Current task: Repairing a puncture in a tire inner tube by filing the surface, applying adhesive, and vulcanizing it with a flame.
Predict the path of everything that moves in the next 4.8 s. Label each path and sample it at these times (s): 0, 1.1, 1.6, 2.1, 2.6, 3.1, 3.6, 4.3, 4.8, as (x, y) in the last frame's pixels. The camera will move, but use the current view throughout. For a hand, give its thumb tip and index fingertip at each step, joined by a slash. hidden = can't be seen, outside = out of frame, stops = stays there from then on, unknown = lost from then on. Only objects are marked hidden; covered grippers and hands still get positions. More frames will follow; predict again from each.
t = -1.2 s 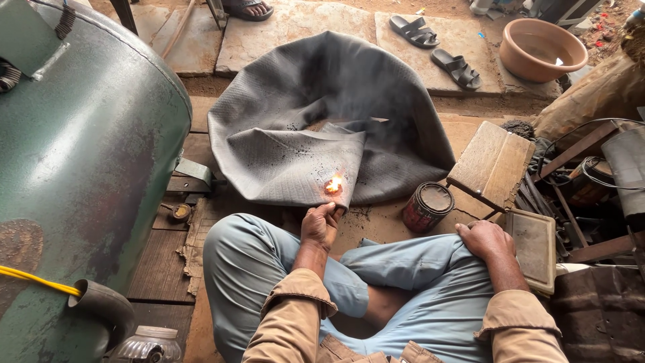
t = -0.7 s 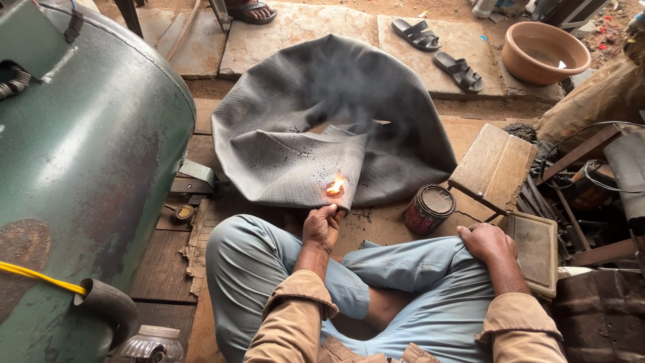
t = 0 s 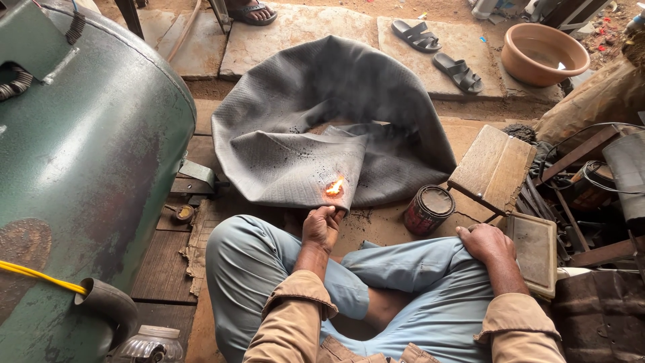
gray rubber inner tube: (331, 130) (328, 127) (329, 127) (329, 129) (329, 128) (330, 127) (330, 124) (313, 127) (318, 132)
right hand: (460, 229)/(468, 234) (460, 228)/(467, 232) (460, 228)/(467, 232) (459, 229)/(467, 233) (460, 228)/(467, 232) (460, 228)/(467, 232) (458, 226)/(465, 232) (572, 253)/(579, 248) outside

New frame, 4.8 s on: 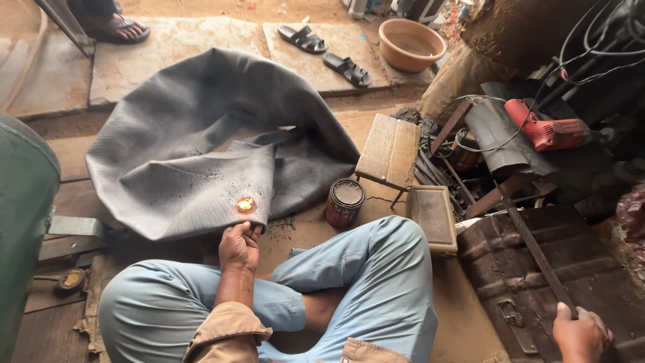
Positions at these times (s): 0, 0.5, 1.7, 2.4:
long flat metal file: (537, 252) (533, 252) (504, 280) (493, 248)
right hand: (562, 302)/(574, 312) (556, 306)/(573, 318) (550, 247)/(550, 249) (463, 277)/(469, 284)

